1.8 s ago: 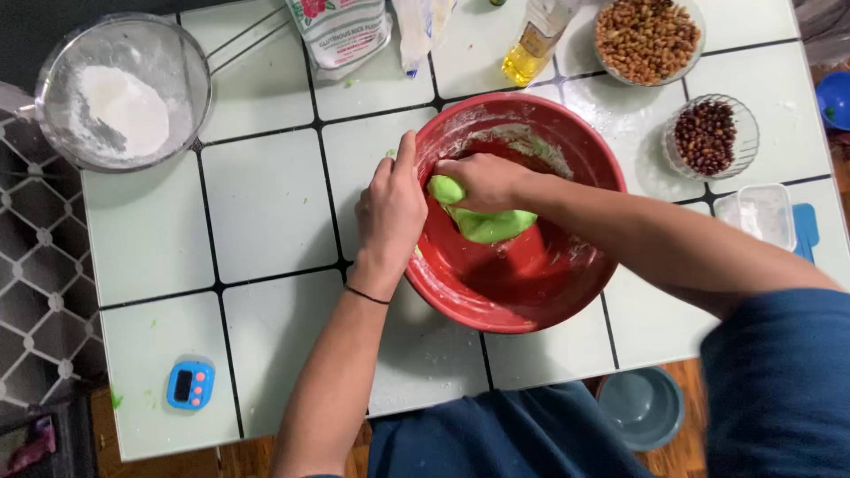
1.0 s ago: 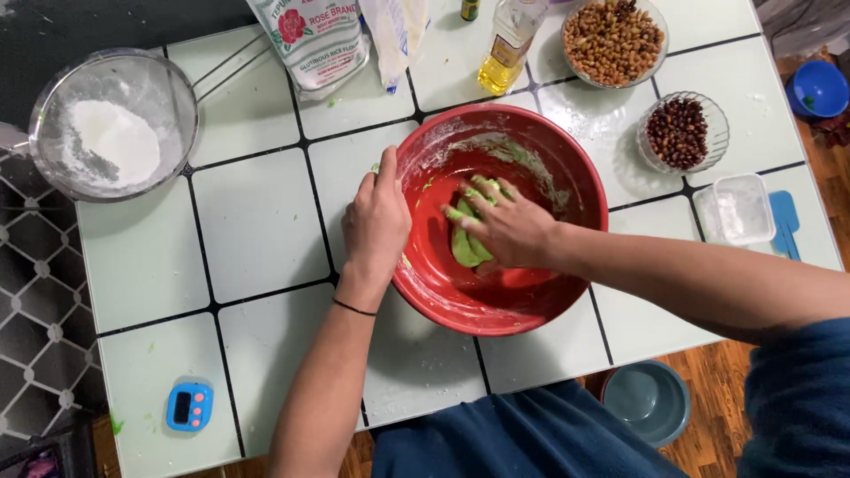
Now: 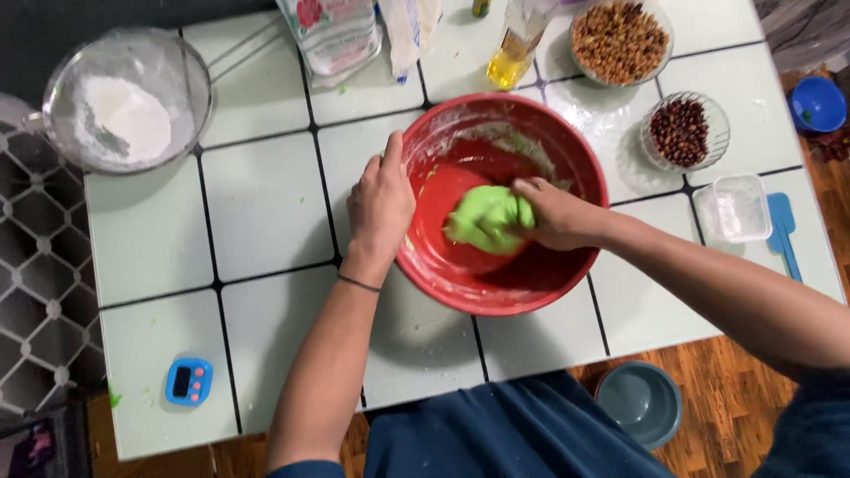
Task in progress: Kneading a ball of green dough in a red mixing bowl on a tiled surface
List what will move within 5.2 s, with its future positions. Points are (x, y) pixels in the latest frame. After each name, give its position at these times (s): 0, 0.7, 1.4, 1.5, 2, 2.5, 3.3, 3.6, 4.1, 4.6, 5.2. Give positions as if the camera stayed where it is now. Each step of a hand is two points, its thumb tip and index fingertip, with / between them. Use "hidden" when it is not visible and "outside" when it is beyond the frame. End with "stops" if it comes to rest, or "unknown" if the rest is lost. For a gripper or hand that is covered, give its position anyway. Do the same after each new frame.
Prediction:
green dough ball: (489, 219) (475, 223) (482, 225) (480, 223) (475, 203) (469, 159) (487, 191) (475, 197) (490, 233) (468, 238) (456, 162)
right hand: (512, 233)/(507, 190) (436, 223)/(428, 196) (507, 237)/(492, 205) (497, 243)/(497, 201) (435, 234)/(428, 206) (482, 163)/(476, 103) (448, 222)/(441, 199) (417, 217)/(425, 190) (508, 215)/(514, 192) (467, 265)/(450, 234) (470, 165)/(462, 135)

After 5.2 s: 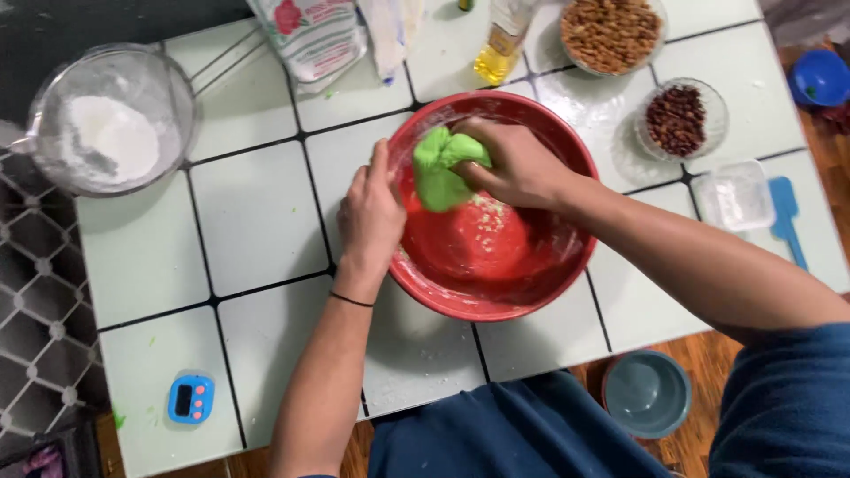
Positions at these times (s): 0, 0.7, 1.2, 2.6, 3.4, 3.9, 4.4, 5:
green dough ball: (445, 167) (462, 227) (462, 217) (463, 216) (462, 223) (456, 184) (478, 226) (463, 202)
red mixing bowl: (489, 206) (490, 208) (490, 209) (492, 208) (495, 211) (494, 209) (499, 216) (496, 222)
right hand: (459, 169)/(449, 139) (459, 261)/(443, 228) (427, 203)/(416, 171) (422, 201)/(422, 179) (449, 259)/(433, 221) (440, 180)/(443, 153) (508, 277)/(483, 211) (417, 212)/(408, 204)

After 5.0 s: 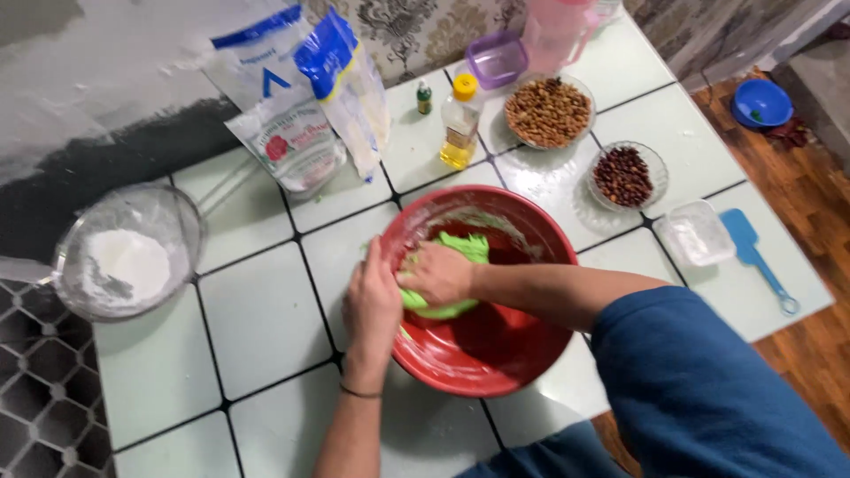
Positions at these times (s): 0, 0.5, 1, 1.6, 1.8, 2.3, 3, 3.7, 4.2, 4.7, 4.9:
green dough ball: (448, 275) (447, 282) (446, 298) (432, 277) (439, 263) (433, 275) (448, 277) (446, 273) (454, 283) (457, 275) (456, 286)
red mixing bowl: (478, 291) (470, 277) (470, 277) (469, 273) (467, 273) (470, 276) stops
right hand: (408, 290)/(398, 283) (472, 294)/(463, 264) (452, 346)/(413, 274) (424, 281)/(426, 254) (464, 315)/(448, 276) (424, 327)/(403, 271) (467, 342)/(449, 300) (439, 317)/(458, 308) (480, 309)/(472, 276) (409, 342)/(435, 329) (473, 349)/(471, 337)

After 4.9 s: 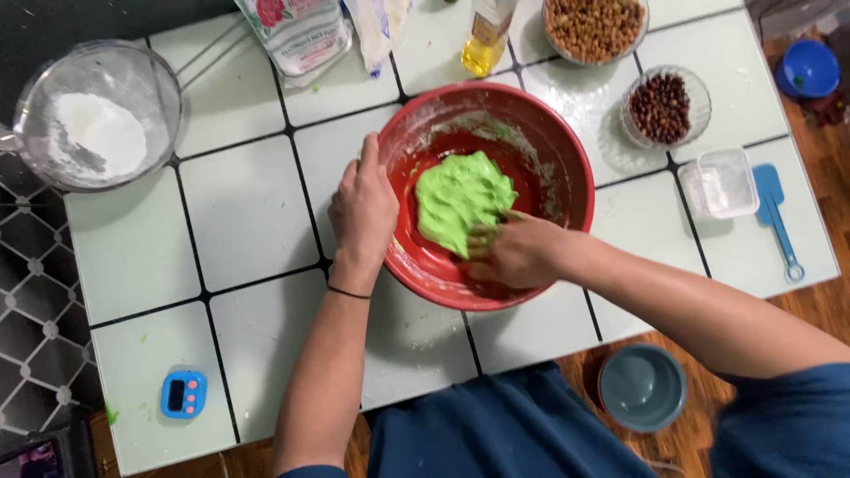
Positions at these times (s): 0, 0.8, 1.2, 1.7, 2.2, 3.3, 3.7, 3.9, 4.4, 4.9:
right hand: (472, 267)/(471, 257) (494, 257)/(516, 255) (489, 218)/(517, 225) (446, 273)/(444, 237) (490, 204)/(519, 219) (452, 231)/(461, 231) (478, 207)/(479, 177) (459, 201)/(483, 201) (426, 209)/(427, 199) (475, 240)/(484, 223)

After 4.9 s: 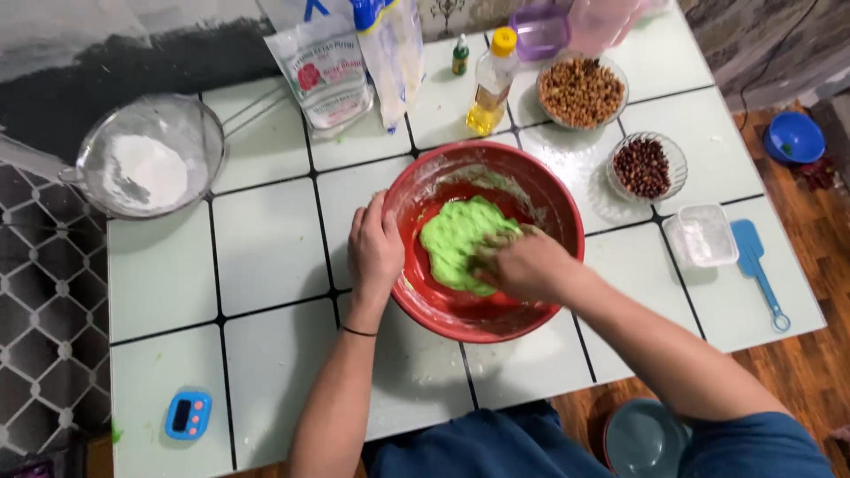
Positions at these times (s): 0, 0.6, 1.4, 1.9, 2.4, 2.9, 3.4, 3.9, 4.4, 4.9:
right hand: (473, 275)/(482, 260) (426, 250)/(459, 254) (462, 249)/(467, 242) (429, 248)/(445, 248) (430, 277)/(429, 231) (434, 209)/(434, 197) (470, 264)/(475, 227) (449, 280)/(437, 242) (466, 282)/(477, 291) (495, 301)/(506, 312)

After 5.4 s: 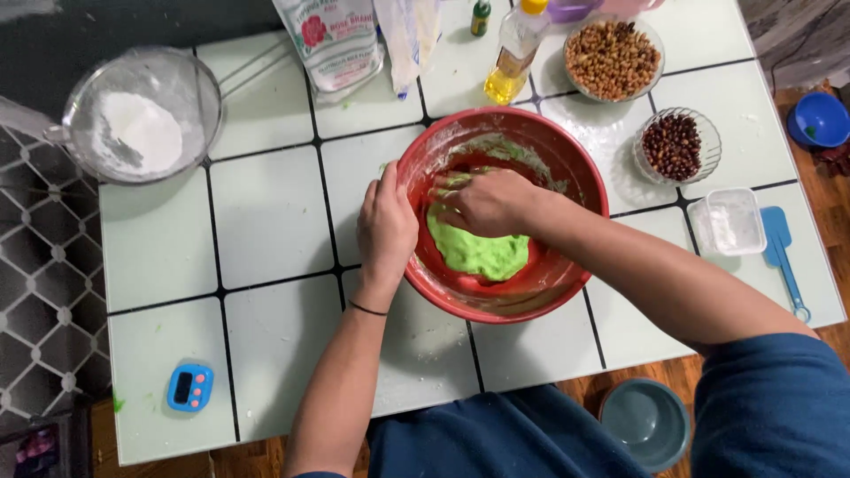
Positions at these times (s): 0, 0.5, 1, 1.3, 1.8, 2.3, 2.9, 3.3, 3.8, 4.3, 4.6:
blue digital kitchen timer: (189, 386) (189, 386) (189, 386) (189, 386) (189, 386) (176, 375) outside (108, 128) (197, 374) (191, 393) (191, 393)
left hand: (397, 189)/(396, 162) (402, 185)/(402, 160) (399, 186)/(396, 160) (400, 189)/(396, 162) (336, 229)/(316, 206) (204, 366)/(148, 362) outside (186, 145)/outside (223, 360)/(141, 373) (375, 230)/(349, 204) (396, 195)/(387, 171)
right hand: (431, 216)/(450, 213) (488, 220)/(500, 204) (484, 299)/(490, 273) (469, 289)/(483, 279) (453, 236)/(465, 223) (469, 262)/(460, 212) (482, 230)/(473, 219) (476, 224)/(478, 193) (499, 236)/(547, 254) (430, 250)/(426, 203) (444, 293)/(430, 254)

